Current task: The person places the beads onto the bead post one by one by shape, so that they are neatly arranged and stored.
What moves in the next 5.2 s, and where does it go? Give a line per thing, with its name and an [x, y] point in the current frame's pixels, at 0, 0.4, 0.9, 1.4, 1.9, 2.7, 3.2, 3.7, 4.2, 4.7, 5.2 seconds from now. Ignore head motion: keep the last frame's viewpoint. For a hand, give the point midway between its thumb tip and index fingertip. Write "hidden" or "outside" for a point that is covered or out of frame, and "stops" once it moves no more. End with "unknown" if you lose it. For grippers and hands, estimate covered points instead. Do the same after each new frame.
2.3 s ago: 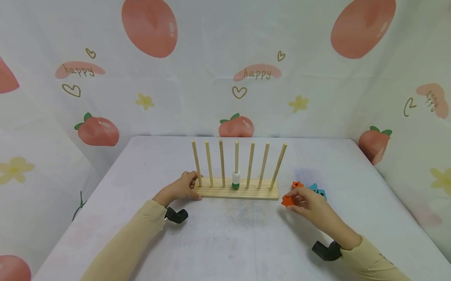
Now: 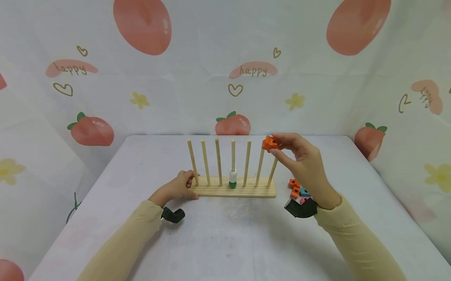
orange star bead: [271, 143] [262, 135] [255, 134] [253, 136] [251, 138] [245, 184] stops
right hand: [271, 145] [262, 136] [256, 133] [254, 135] [252, 138] [253, 140] [258, 138] [275, 141] [294, 155] [296, 172] [294, 176]

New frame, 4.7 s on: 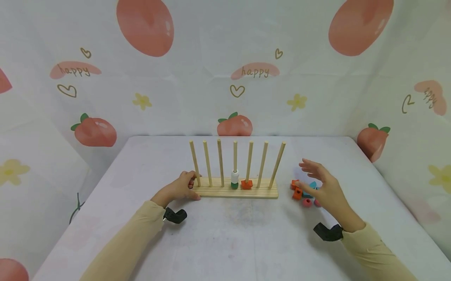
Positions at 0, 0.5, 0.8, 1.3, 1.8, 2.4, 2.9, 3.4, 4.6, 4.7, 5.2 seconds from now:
orange star bead: [295, 184] [295, 184] [295, 184] [295, 184] [296, 183] [298, 171] [298, 167] [297, 162] [284, 141] [280, 138] [265, 134]
right hand: [298, 173] [296, 177] [295, 179] [293, 184] [294, 186] [297, 173] [296, 172] [295, 166] [279, 147] [275, 144] [259, 138]

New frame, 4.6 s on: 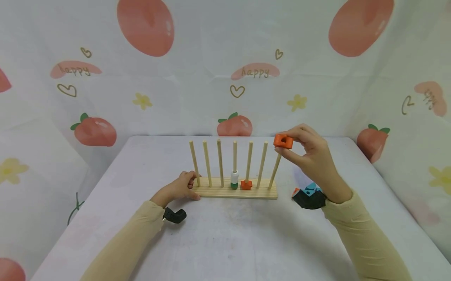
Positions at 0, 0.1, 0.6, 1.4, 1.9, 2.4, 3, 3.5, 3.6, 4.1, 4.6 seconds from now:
orange star bead: [283, 141] [280, 138] [264, 135] [254, 134] [253, 137] [252, 137] [247, 180] stops
right hand: [278, 147] [274, 144] [259, 139] [249, 135] [248, 139] [248, 139] [248, 138] [251, 136] [254, 135] [277, 134] [298, 152]

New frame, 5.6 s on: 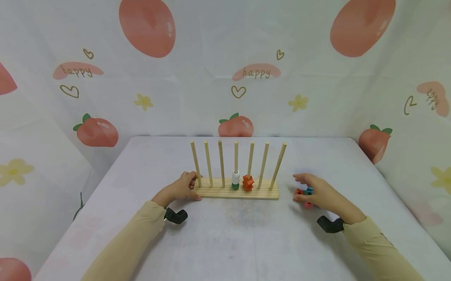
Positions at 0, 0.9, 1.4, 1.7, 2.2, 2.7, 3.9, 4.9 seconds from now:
orange star bead: [298, 194] [298, 194] [296, 195] [293, 191] [293, 182] [294, 174] [291, 151] [266, 133]
right hand: [293, 187] [296, 198] [293, 199] [292, 196] [291, 186] [293, 176] [290, 153] [264, 134]

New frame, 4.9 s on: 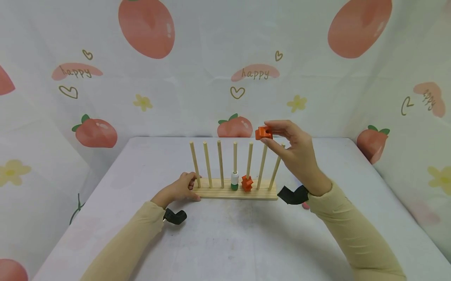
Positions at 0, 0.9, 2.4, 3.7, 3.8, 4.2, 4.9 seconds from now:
orange star bead: [264, 133] [252, 137] [248, 175] stops
right hand: [263, 134] [248, 138] [247, 141] [301, 145] [306, 147] [314, 163] [305, 188]

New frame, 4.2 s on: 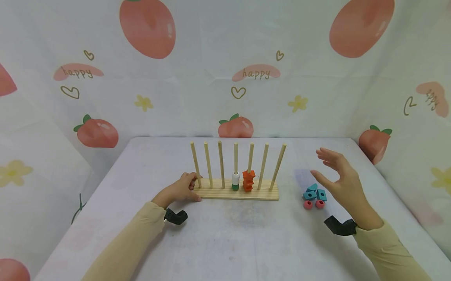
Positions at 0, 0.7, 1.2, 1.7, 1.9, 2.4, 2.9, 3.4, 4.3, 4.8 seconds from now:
pink round bead: [308, 205] [308, 205] [308, 205] [307, 205] [304, 208] [301, 204] [299, 180] [296, 168] [272, 140] [268, 143]
right hand: [315, 163] [307, 188] [302, 201] [301, 204] [299, 207] [297, 204] [295, 182] [293, 170] [269, 142] [263, 143]

